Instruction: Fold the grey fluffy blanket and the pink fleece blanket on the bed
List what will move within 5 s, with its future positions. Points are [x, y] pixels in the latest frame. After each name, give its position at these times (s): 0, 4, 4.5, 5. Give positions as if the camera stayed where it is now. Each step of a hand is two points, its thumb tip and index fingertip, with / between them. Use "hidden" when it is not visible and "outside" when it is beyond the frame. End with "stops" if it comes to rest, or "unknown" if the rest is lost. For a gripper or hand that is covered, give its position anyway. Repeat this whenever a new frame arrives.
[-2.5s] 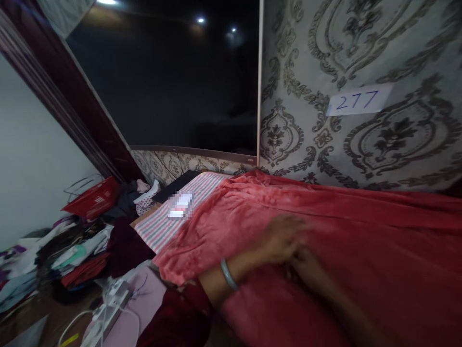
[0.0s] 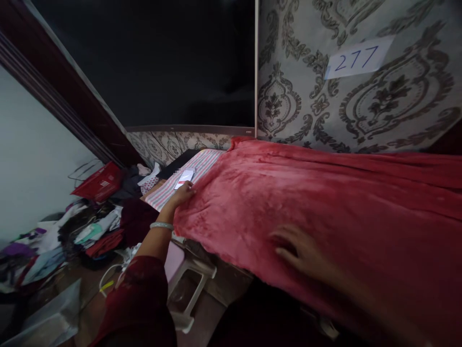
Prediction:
pink fleece blanket: [325, 212] [338, 241] [335, 234] [315, 205]
left hand: [195, 192]/[194, 186] [182, 211]/[178, 209] [197, 193]/[191, 199] [226, 156]/[220, 159]

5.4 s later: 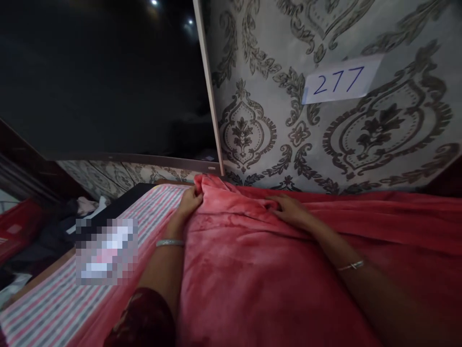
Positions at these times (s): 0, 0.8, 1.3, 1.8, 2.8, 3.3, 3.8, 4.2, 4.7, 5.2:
pink fleece blanket: [296, 260] [300, 267] [301, 265] [303, 267] [302, 266] [302, 270] [302, 269] [299, 263] [300, 261] [303, 263]
left hand: [204, 194]/[204, 193] [181, 184]/[190, 190] [210, 201]/[211, 202] [213, 201]/[209, 189] [213, 199]/[213, 196] [204, 193]/[203, 180] [199, 195]/[195, 188] [204, 193]/[205, 185] [201, 186]/[199, 185] [200, 186]/[198, 186]
right hand: [270, 209]/[265, 202] [289, 190]/[284, 191] [289, 213]/[302, 221] unknown

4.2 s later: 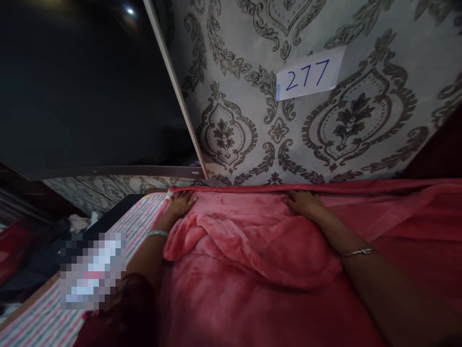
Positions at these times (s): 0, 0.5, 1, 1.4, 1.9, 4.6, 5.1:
pink fleece blanket: [292, 260] [294, 258] [296, 260] [296, 261] [295, 264] [286, 250] [284, 248]
left hand: [194, 199]/[195, 191] [190, 191]/[190, 191] [190, 192]/[188, 191] [191, 193]/[191, 192] [203, 205]/[203, 206] [196, 182]/[193, 178] [190, 196]/[186, 192]
right hand: [285, 198]/[286, 194] [287, 195]/[292, 194] [291, 191]/[289, 186] [289, 196]/[289, 194] [290, 199]/[287, 196] [263, 205]/[261, 192] [263, 205]/[262, 194]

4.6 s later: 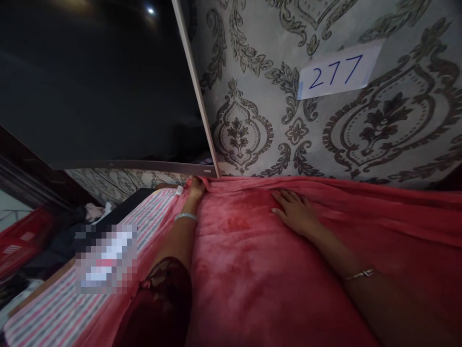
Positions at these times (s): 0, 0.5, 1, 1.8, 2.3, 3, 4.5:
pink fleece blanket: [296, 255] [295, 253] [296, 257] [301, 265] [296, 264] [289, 262] outside
left hand: [206, 179]/[203, 174] [199, 193]/[196, 189] [188, 191]/[185, 193] [206, 192]/[202, 191] [193, 188]/[191, 189] [182, 206]/[179, 204] [104, 328]/outside

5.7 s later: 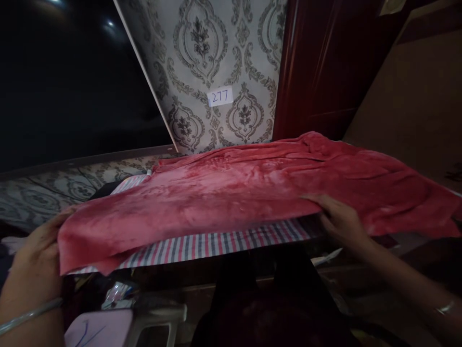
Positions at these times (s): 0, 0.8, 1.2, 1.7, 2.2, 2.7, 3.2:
pink fleece blanket: [263, 191] [236, 200] [258, 183] [264, 182] [272, 178] [265, 181] [260, 185]
right hand: [318, 210]/[297, 197] [299, 251]/[284, 243] [425, 191]/[429, 180] [426, 186]/[431, 179] [379, 171]/[373, 166] [398, 170]/[395, 165] [416, 170]/[418, 162]

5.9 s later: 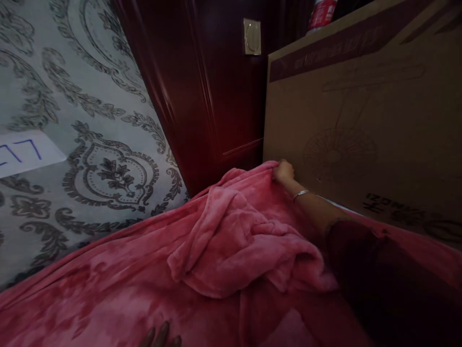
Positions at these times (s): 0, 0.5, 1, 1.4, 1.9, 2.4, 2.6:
pink fleece blanket: [209, 280] [208, 285] [189, 309] outside [179, 337] [176, 337] outside
right hand: [272, 170]/[272, 169] [275, 179]/[273, 173] [321, 204]/[310, 201] outside/[245, 302] outside outside [342, 245]/[328, 230]

